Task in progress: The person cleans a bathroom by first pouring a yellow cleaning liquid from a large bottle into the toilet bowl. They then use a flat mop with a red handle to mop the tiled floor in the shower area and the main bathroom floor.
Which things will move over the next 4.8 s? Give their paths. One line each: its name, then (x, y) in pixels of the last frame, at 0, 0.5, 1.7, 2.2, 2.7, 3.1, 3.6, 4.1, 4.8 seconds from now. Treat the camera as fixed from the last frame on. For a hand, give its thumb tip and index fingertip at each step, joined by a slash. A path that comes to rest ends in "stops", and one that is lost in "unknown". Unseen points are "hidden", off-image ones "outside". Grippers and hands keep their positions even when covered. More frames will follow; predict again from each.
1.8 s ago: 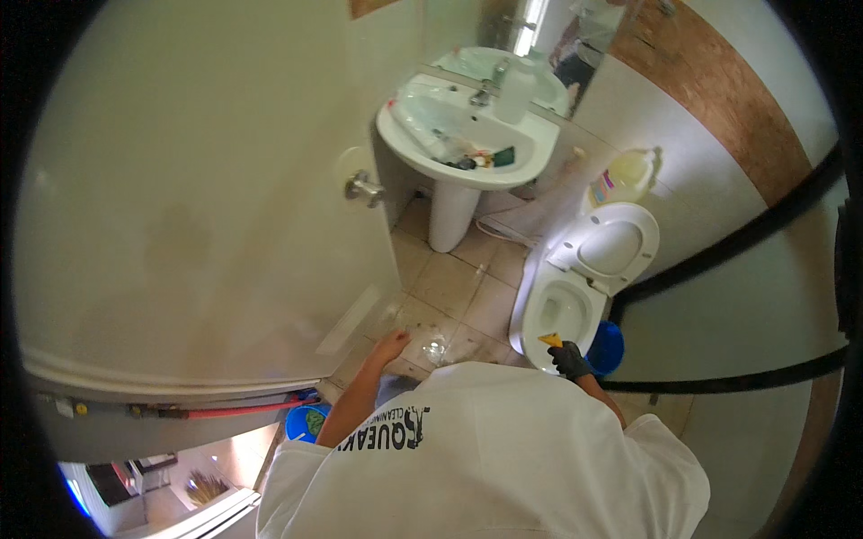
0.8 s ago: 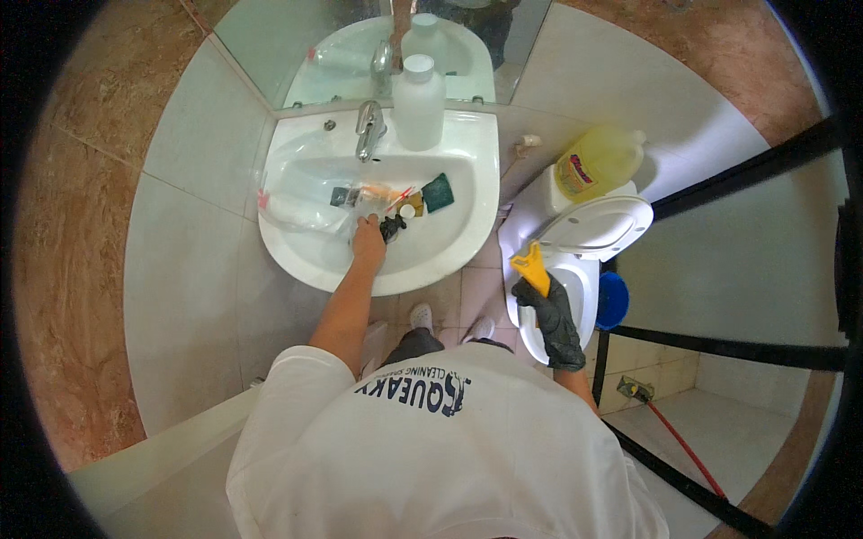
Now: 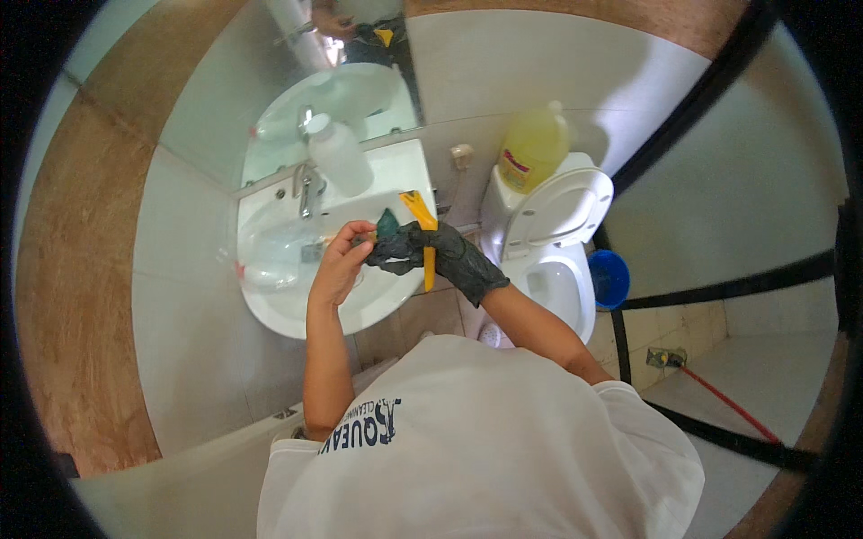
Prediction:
yellow plastic scraper: (425, 226) (534, 206) (525, 281) (471, 264) (457, 257) (423, 260) (386, 278) (508, 224) (542, 192)
left hand: (371, 247)/(374, 223) (477, 222)/(469, 204) (489, 272)/(488, 272) (449, 249)/(457, 252) (459, 247)/(472, 247) (437, 228)/(456, 225) (456, 211)/(473, 192) (476, 234)/(495, 218) (476, 260)/(491, 213)
right hand: (416, 232)/(403, 228) (521, 212)/(507, 206) (521, 274)/(506, 268) (456, 278)/(458, 260) (451, 280)/(458, 255) (421, 287)/(427, 250) (402, 299)/(401, 276) (489, 242)/(500, 224) (527, 209)/(529, 207)

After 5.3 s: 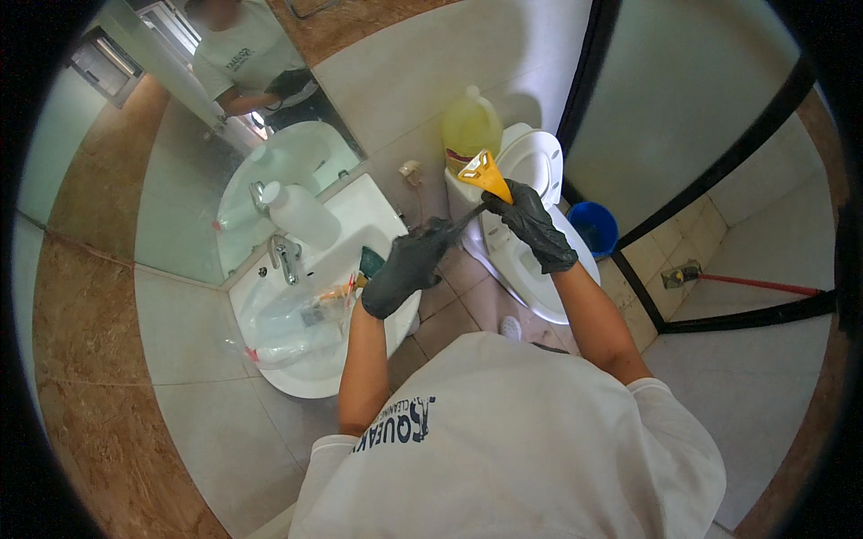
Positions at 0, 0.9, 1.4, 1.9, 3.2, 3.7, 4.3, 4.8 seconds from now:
yellow plastic scraper: (488, 178) (504, 180) (460, 250) (456, 267) (443, 276) (522, 248) (516, 244) (435, 275)
left hand: (433, 276)/(455, 231) (436, 258)/(460, 231) (458, 227)/(456, 215) (461, 254)/(464, 239) (487, 252)/(488, 222) (492, 269)/(500, 257) (480, 279)/(492, 264) (475, 252)/(477, 233)
right hand: (487, 200)/(490, 196) (509, 207)/(509, 197) (465, 263)/(466, 242) (452, 291)/(455, 253) (444, 300)/(435, 289) (510, 246)/(501, 232) (508, 247)/(499, 248) (447, 295)/(444, 264)

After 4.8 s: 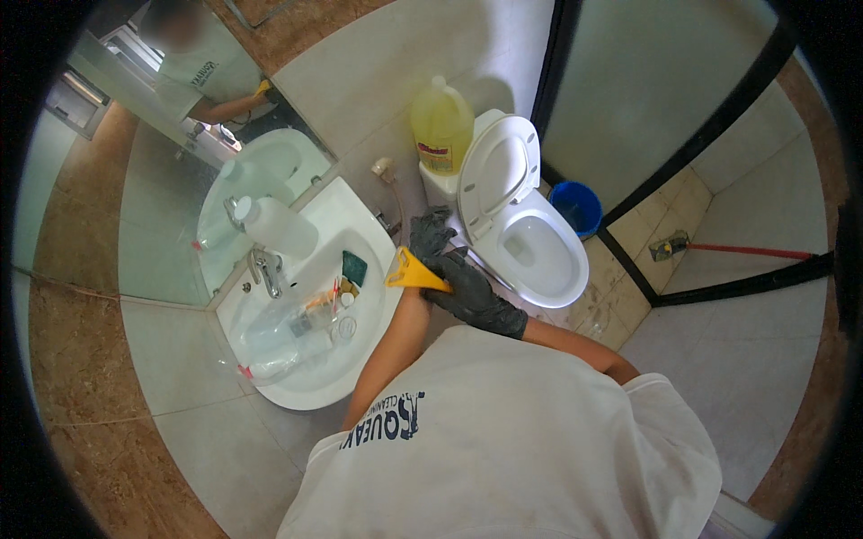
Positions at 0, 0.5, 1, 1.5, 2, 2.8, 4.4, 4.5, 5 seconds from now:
yellow plastic scraper: (417, 275) (390, 302) (401, 284) (469, 201) (476, 163) (463, 98) (468, 96) stops
large jug of yellow cleaner: (441, 127) (441, 127) (441, 127) (441, 127) (441, 127) (453, 137) stops
left hand: (455, 246)/(456, 226) (424, 217)/(429, 196) (447, 205)/(436, 177) (500, 204)/(478, 178) (466, 164)/(450, 161) (456, 114)/(437, 92) stops
right hand: (431, 294)/(424, 262) (404, 316)/(398, 301) (412, 296)/(410, 292) (479, 218)/(473, 196) (482, 178)/(472, 174) (475, 114)/(467, 89) (468, 115)/(461, 93) stops

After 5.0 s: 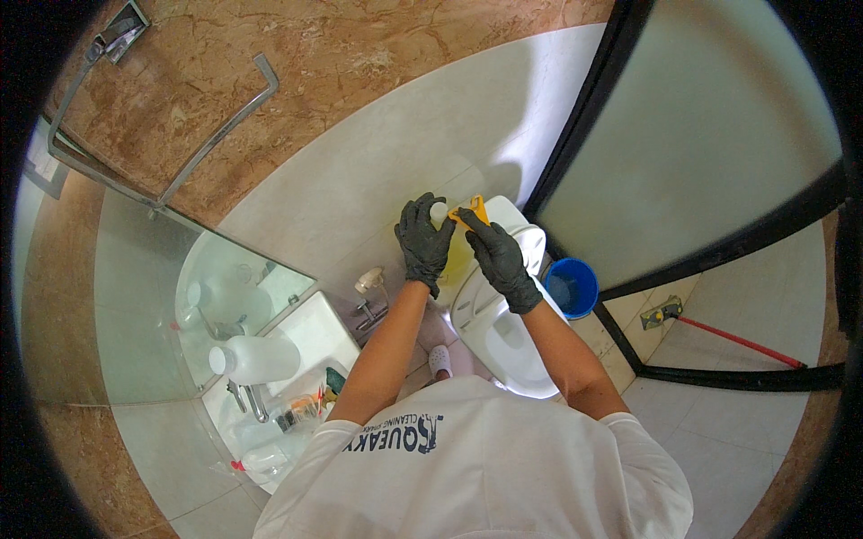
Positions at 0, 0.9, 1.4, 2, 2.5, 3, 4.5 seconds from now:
yellow plastic scraper: (473, 217) (465, 212) (460, 219) (465, 210) (460, 221) (470, 215) (507, 207)
right hand: (471, 241)/(464, 213) (473, 226)/(460, 205) (473, 225)/(461, 211) (477, 222)/(463, 202) (472, 225)/(459, 207) (484, 232)/(469, 208) (508, 190)/(506, 174)

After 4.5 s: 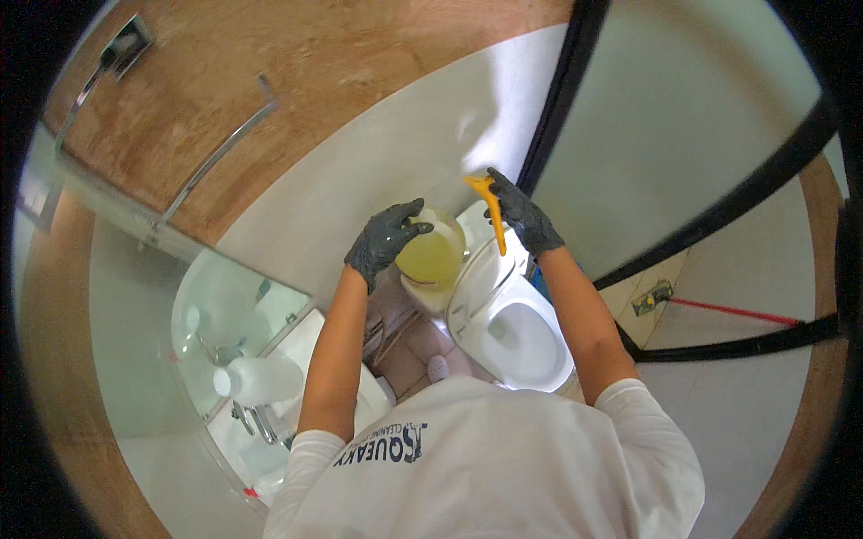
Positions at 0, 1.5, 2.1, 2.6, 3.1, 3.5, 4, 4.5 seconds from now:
yellow plastic scraper: (492, 206) (343, 423) (327, 427) stops
large jug of yellow cleaner: (430, 251) (430, 251) (430, 251) (434, 255) (420, 250) (420, 250) (398, 277) (411, 334)
left hand: (425, 227)/(420, 204) (317, 469)/(310, 460) (407, 301)/(401, 287) (445, 229)/(420, 203) (389, 312)/(398, 306) (335, 427)/(334, 427) (352, 437)/(345, 432) (359, 424)/(349, 415)
right hand: (491, 191)/(487, 176) (337, 425)/(326, 423) (424, 218)/(423, 199) (426, 214)/(430, 202) (423, 288)/(420, 254) (440, 231)/(440, 234) (412, 248)/(413, 255) (419, 342)/(419, 335)

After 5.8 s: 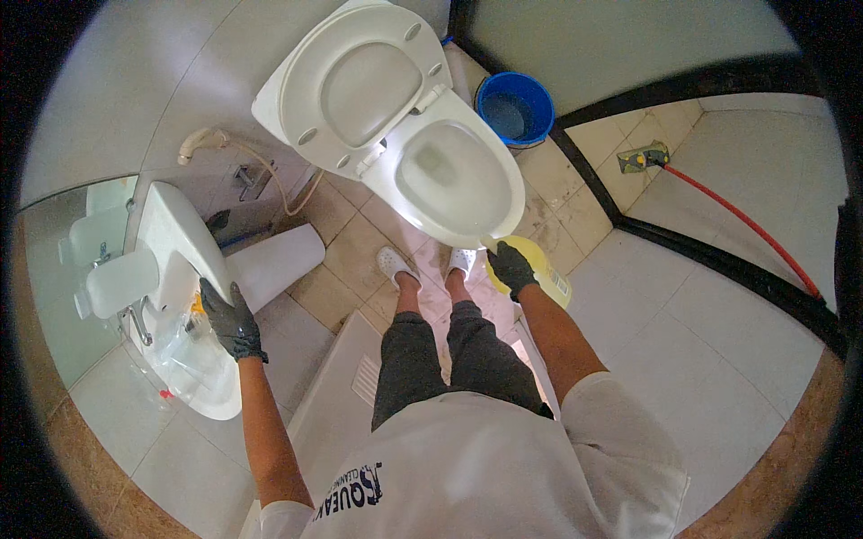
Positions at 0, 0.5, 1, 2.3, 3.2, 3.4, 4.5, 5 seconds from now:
large jug of yellow cleaner: (530, 274) (486, 238) (459, 223) (500, 220) (521, 289) (512, 284) (533, 297) (535, 288)
right hand: (489, 252)/(498, 252) (443, 221)/(456, 217) (419, 203)/(434, 200) (496, 154)/(503, 165) (498, 250)/(507, 251) (497, 251)/(505, 252) (519, 261)/(526, 264) (523, 249)/(530, 250)

